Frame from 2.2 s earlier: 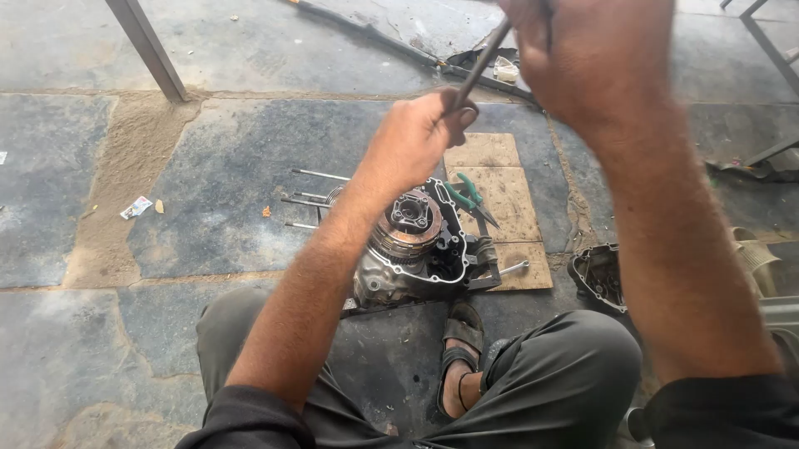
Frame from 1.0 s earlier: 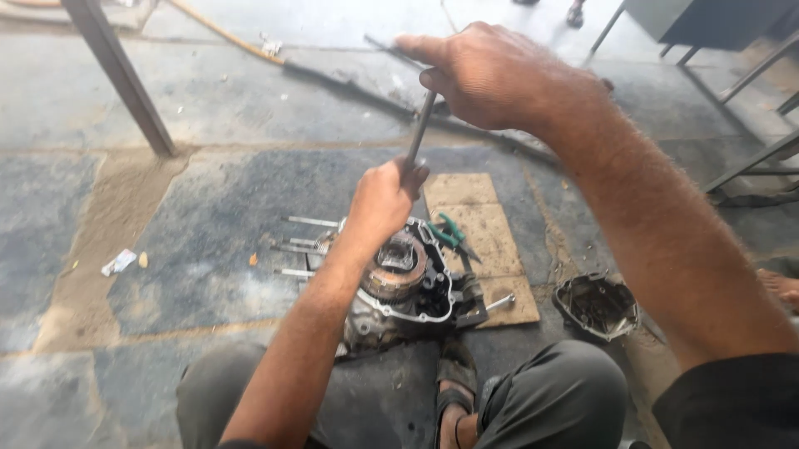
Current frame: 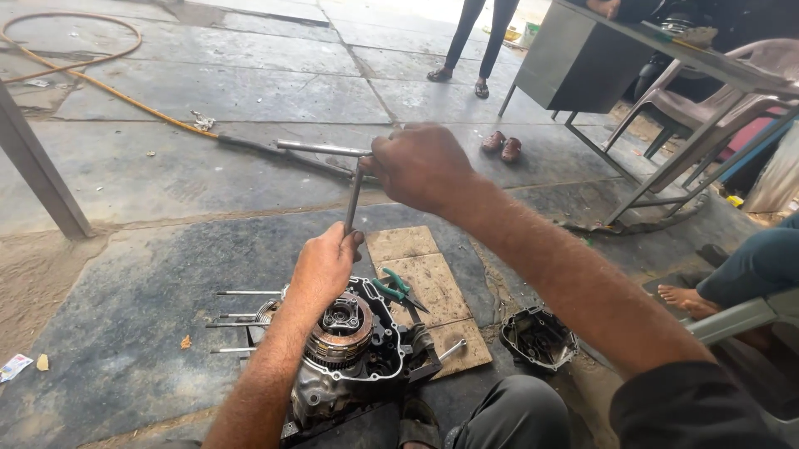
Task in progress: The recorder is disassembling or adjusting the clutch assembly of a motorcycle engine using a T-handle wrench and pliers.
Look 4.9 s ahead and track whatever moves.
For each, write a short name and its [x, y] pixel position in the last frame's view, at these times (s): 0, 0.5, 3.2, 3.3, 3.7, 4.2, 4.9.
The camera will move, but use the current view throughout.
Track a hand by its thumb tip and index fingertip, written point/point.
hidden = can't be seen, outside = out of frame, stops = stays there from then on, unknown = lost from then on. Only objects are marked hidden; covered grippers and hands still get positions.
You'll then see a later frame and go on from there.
metal T-handle wrench: [353, 200] [359, 197] [340, 209] [352, 215] [356, 197] [366, 205] [335, 192]
right hand: [355, 169]/[391, 171] [403, 157]/[356, 141] unknown

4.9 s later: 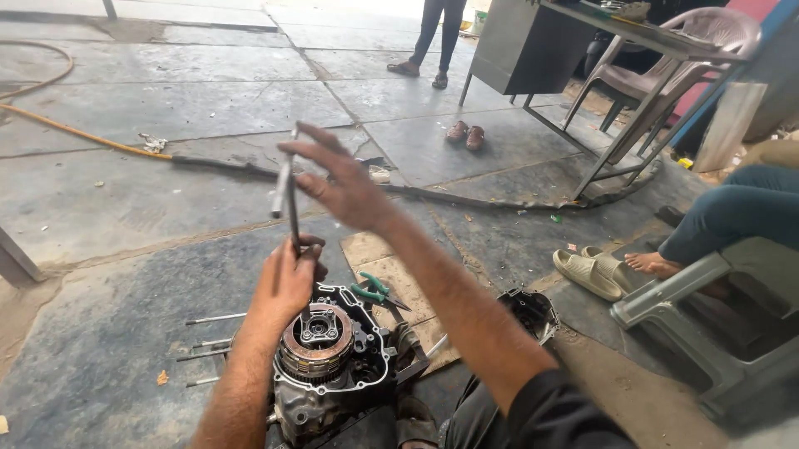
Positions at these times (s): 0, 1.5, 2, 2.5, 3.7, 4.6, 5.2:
metal T-handle wrench: [292, 212] [307, 223] [319, 219] [314, 227] [314, 209] [335, 222] [333, 232]
left hand: [313, 248]/[318, 245] [323, 244]/[323, 233] [330, 247]/[331, 246] [330, 245]/[326, 238] [324, 240]/[327, 238] [355, 249]/[353, 246] [360, 261]/[351, 253]
right hand: [299, 172]/[284, 142] [260, 153]/[289, 136] [307, 167]/[302, 184] [281, 158]/[326, 183] [306, 183]/[327, 172] unknown

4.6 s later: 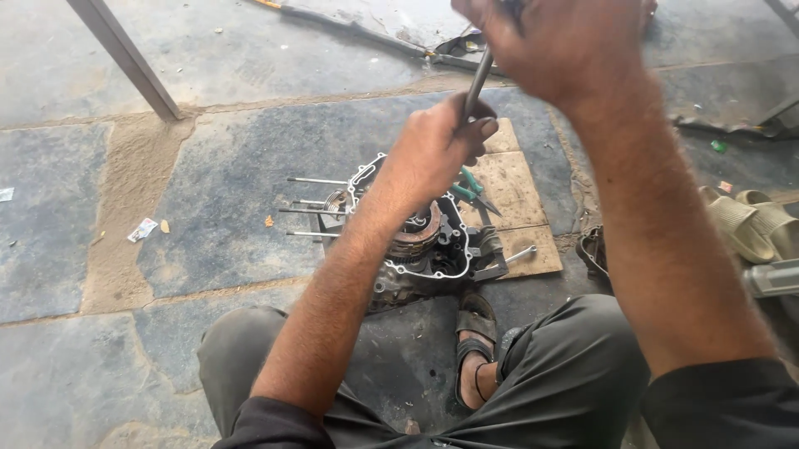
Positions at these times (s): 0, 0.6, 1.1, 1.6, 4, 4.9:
metal T-handle wrench: [477, 82] [475, 93] [477, 95] [455, 116] hidden hidden
left hand: [493, 121]/[488, 118] [493, 138]/[481, 128] [493, 138]/[478, 129] [474, 119]/[468, 116] [435, 261]/[400, 170] [438, 254]/[396, 179]

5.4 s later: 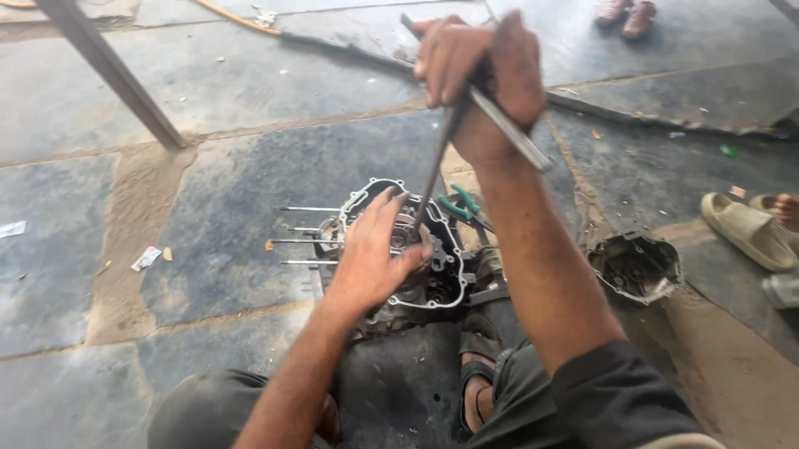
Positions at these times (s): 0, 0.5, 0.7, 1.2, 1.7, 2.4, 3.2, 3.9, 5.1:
metal T-handle wrench: [446, 137] [454, 106] [428, 114] [434, 115] [408, 118] [412, 122] [413, 116] [447, 130] [397, 123]
left hand: [431, 263]/[394, 192] [435, 191]/[432, 178] [422, 186]/[417, 176] [422, 192]/[413, 176] [417, 215]/[392, 188] [423, 281]/[370, 198] [425, 272]/[374, 198] [406, 213]/[412, 187] [404, 173]/[401, 164]

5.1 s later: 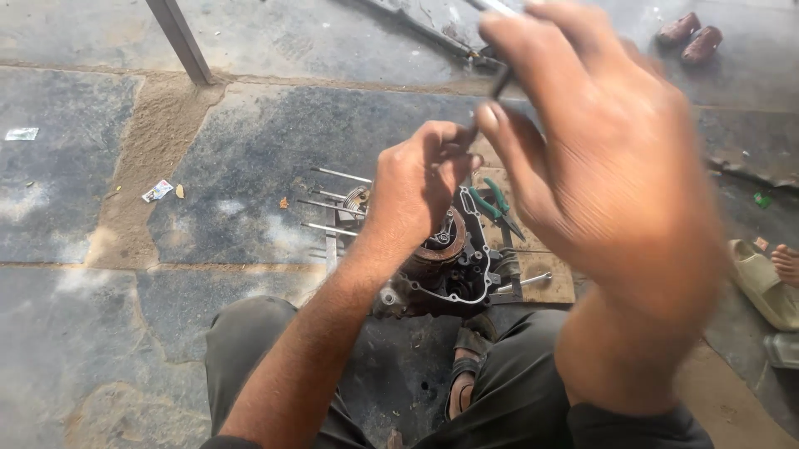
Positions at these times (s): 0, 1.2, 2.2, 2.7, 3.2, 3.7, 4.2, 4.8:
metal T-handle wrench: [494, 92] [462, 94] [469, 88] [482, 94] [467, 99] [476, 99] [506, 108] [471, 109]
left hand: [470, 153]/[468, 142] [475, 152]/[468, 145] [462, 160]/[460, 142] [458, 161]/[452, 146] [471, 151]/[466, 142] [466, 156]/[463, 150] [471, 166]/[465, 160] [469, 154]/[452, 169]
right hand: [489, 104]/[500, 17] [559, 114]/[536, 58] [611, 194]/[571, 127] [604, 102]/[557, 20] [745, 150]/[769, 32] outside [604, 94]/[603, 39] [510, 120]/[519, 32]

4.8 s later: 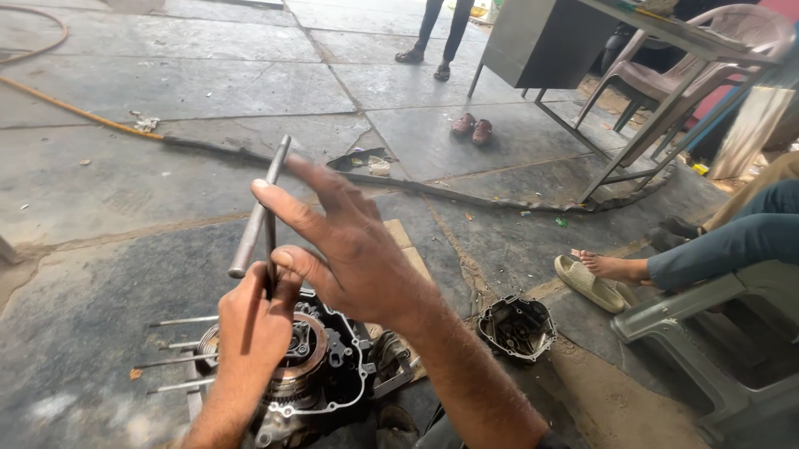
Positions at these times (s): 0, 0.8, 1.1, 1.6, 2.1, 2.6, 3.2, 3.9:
metal T-handle wrench: [270, 239] [311, 225] [310, 229] [296, 218] [292, 211] [296, 223] [266, 253] [273, 266]
left hand: [294, 270]/[287, 286] [306, 267]/[302, 272] [310, 269]/[304, 282] [306, 261]/[298, 278] [305, 261]/[295, 283] [299, 265]/[294, 278] [293, 270]/[294, 289] [327, 327]/[276, 294]
right hand: [279, 249]/[266, 188] [337, 220]/[341, 196] [326, 227]/[303, 188] [383, 193]/[376, 179] [410, 161]/[398, 170] [364, 166]/[339, 144] [231, 225]/[260, 190] [245, 226]/[230, 175]

